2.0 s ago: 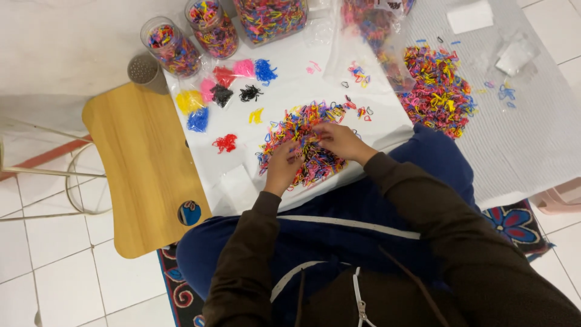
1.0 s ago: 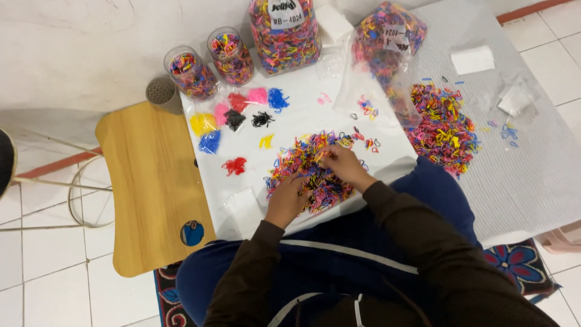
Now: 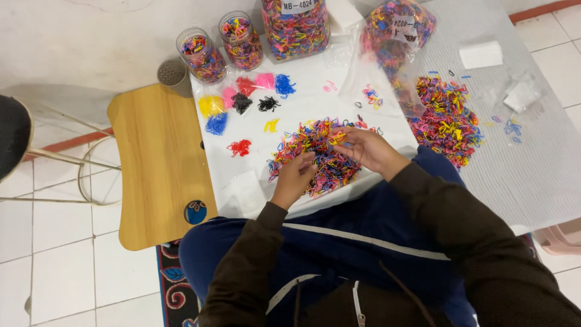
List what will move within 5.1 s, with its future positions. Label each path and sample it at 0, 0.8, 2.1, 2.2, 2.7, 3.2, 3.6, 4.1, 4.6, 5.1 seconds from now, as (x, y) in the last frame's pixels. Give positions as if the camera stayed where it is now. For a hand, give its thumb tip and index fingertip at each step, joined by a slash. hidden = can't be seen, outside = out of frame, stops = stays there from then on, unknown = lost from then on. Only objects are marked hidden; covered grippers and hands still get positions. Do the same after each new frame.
pink rubber bands: (339, 138) (321, 149) (320, 146) (321, 147) (321, 148) (320, 147) (320, 149) stops
left hand: (317, 168)/(316, 153) (321, 150)/(318, 145) (319, 148)/(316, 139) (320, 149)/(317, 141) (311, 147)/(310, 142) (315, 148)/(313, 142) (317, 151)/(314, 142) (320, 152)/(317, 143) (320, 154)/(316, 143) (319, 157)/(315, 144)
right hand: (347, 134)/(336, 131) (324, 151)/(320, 144) (326, 145)/(322, 144) (325, 145)/(323, 144) (329, 145)/(324, 141) (325, 146)/(324, 139) (325, 148)/(324, 142) (324, 152)/(322, 146) (319, 152)/(319, 149) (319, 153)/(319, 152)

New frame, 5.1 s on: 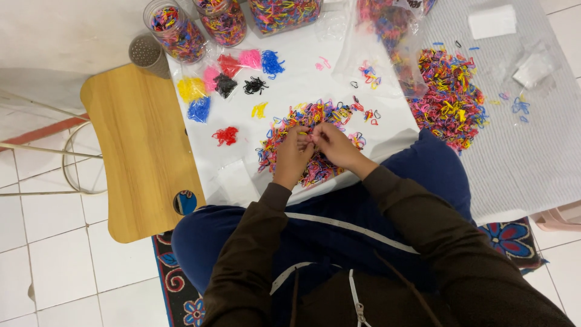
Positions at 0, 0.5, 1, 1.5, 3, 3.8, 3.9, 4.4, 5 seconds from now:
pink rubber bands: (310, 138) (336, 117) (322, 61) hidden hidden hidden hidden hidden hidden
left hand: (312, 144)/(307, 129) (310, 153)/(306, 139) (301, 151)/(300, 140) (300, 157)/(299, 145) (313, 168)/(305, 153) (313, 170)/(300, 149) stops
right hand: (313, 138)/(312, 137) (335, 111)/(333, 111) (325, 58)/(324, 56) (349, 106)/(343, 104) (343, 129)/(343, 125) (341, 160)/(336, 140) (340, 162)/(336, 142) (345, 155)/(337, 139) (343, 157)/(336, 139)

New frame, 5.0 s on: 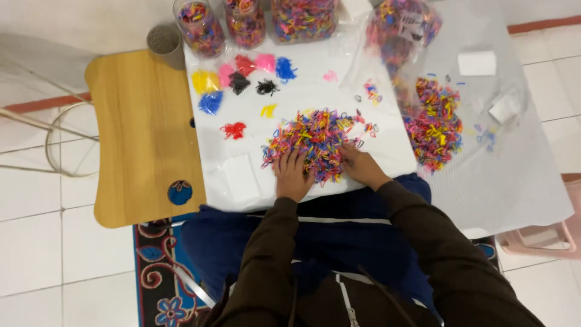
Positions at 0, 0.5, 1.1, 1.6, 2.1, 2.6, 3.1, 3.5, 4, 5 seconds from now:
red rubber band: hidden hidden hidden (330, 136) (335, 134) (330, 132) (319, 136) (316, 136) (232, 120) hidden
left hand: (313, 170)/(305, 151) (311, 172)/(304, 152) (311, 171)/(304, 154) (311, 168)/(303, 153) (309, 170)/(299, 153) (308, 178)/(295, 154) stops
right hand: (343, 164)/(337, 147) (324, 161)/(323, 148) (326, 142)/(323, 139) (333, 132)/(330, 128) (340, 130)/(333, 128) (325, 138)/(328, 131) (325, 135)/(320, 131) (316, 131)/(318, 131) (228, 114)/(235, 121) (323, 144)/(319, 141)

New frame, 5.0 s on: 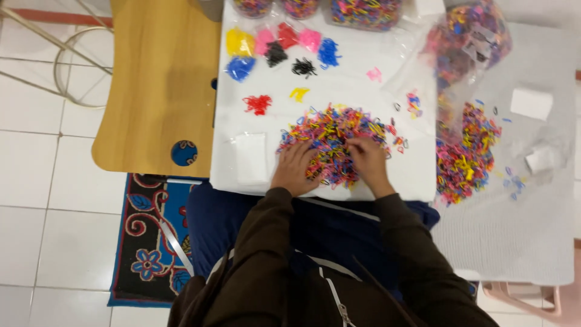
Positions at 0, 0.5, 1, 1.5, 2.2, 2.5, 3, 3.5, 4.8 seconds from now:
left hand: (321, 176)/(316, 150) (320, 176)/(316, 150) (321, 176)/(317, 149) (320, 176)/(317, 150) (322, 176)/(317, 149) (321, 176)/(316, 149) (320, 176)/(316, 149) (324, 176)/(318, 151) (333, 149)/(335, 147)
right hand: (348, 147)/(346, 142) (337, 173)/(339, 162) (365, 150)/(364, 145) (358, 158)/(357, 153) (344, 137)/(343, 134) (343, 134)/(345, 132) (355, 144)/(348, 135) (355, 141)/(346, 135) (358, 149)/(351, 139)

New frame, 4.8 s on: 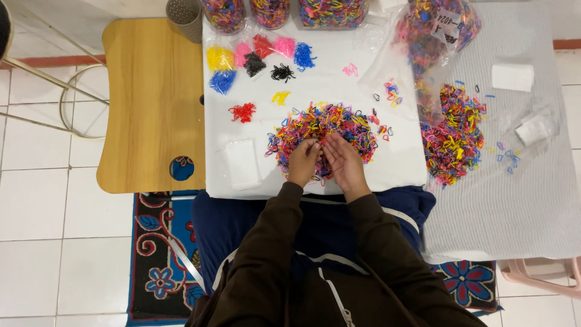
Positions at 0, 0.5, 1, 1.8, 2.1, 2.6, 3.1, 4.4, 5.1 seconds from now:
small bunch of red rubber bands: (323, 143) (325, 147) (330, 139) (336, 130) (335, 131) (335, 133) (339, 138) (375, 123) (380, 119)
left hand: (317, 144)/(320, 143) (315, 149)/(317, 148) (294, 153)/(294, 148) (299, 155)/(300, 153) stops
right hand: (341, 141)/(333, 133) (330, 143)/(328, 142) (326, 138)/(326, 135) (345, 125)/(338, 125) (338, 130)/(335, 127) (335, 135)/(334, 128) (338, 140)/(338, 133) (375, 126)/(376, 123) (379, 119)/(380, 119)

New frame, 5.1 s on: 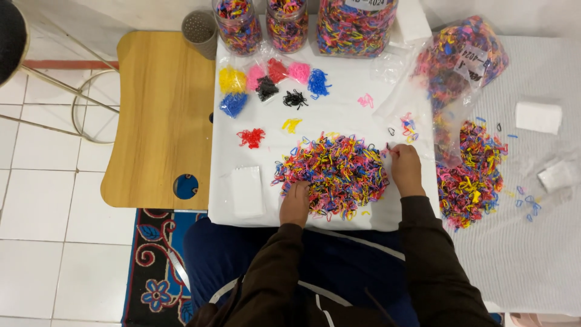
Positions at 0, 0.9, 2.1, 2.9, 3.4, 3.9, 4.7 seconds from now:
small bunch of red rubber bands: (394, 153) (273, 137) (257, 135) hidden hidden hidden hidden
left hand: (307, 188)/(308, 183) (309, 191)/(310, 185) (310, 190)/(309, 186) (311, 189)/(307, 189) (310, 188)/(308, 186) (306, 184)/(305, 180) (290, 102)/(289, 99)
right hand: (393, 153)/(394, 153) (274, 133)/(272, 133) (259, 138)/(256, 135) (312, 93)/(311, 90) (341, 146)/(339, 145) (353, 183)/(364, 169) (350, 183)/(362, 169)

